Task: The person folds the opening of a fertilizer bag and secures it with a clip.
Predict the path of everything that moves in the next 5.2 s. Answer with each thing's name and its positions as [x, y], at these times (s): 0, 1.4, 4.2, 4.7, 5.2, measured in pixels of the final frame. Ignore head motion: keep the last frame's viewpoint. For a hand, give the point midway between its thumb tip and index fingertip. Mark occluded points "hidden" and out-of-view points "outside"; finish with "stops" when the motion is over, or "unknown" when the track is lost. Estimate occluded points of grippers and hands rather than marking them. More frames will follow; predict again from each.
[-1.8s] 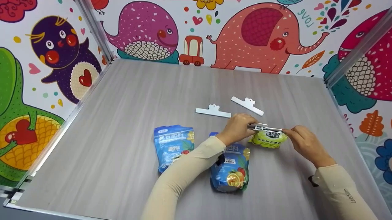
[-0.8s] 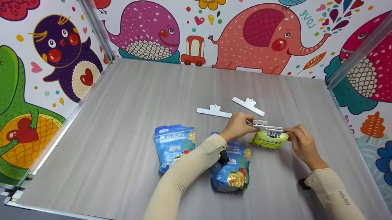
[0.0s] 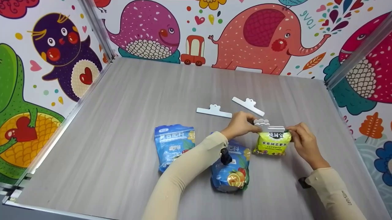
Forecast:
white bag clip: [265, 126] [269, 137] hidden hidden hidden
small yellow fertilizer bag: [273, 143] [282, 158] [286, 163] stops
left hand: [260, 132] [267, 142] unknown
right hand: [288, 134] [293, 144] [291, 149] stops

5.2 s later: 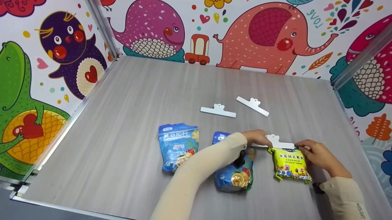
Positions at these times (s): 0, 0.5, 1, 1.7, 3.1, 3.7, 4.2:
right hand: [297, 151] [297, 150] [297, 144] [294, 139] [277, 138] [268, 147] [259, 152]

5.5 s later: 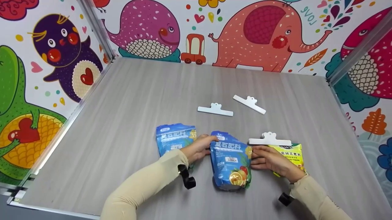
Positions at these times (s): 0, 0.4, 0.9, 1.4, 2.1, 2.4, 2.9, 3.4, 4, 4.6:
blue fertilizer bag: [231, 161] [231, 161] [231, 160] [232, 160] [232, 160] [232, 159] [231, 155] [230, 150] [229, 145] [229, 140]
left hand: [215, 141] [215, 142] [215, 142] [216, 141] [216, 139] [215, 138] [214, 135] [213, 132] [212, 128] [212, 125]
right hand: [251, 153] [252, 153] [253, 151] [254, 150] [256, 149] [255, 148] [255, 145] [256, 142] [256, 137] [256, 134]

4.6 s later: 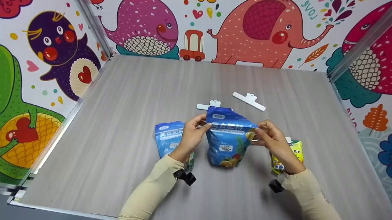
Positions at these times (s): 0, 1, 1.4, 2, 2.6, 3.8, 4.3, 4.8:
left hand: [211, 123] [211, 121] [209, 119] [208, 118] [205, 113] [227, 129] stops

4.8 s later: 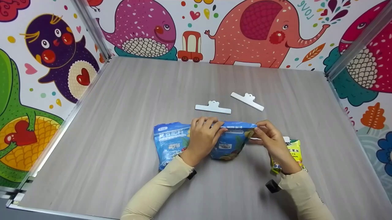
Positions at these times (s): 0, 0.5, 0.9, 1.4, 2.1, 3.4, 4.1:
right hand: [253, 131] [254, 131] [255, 130] [259, 125] [250, 126] [233, 130] [231, 128]

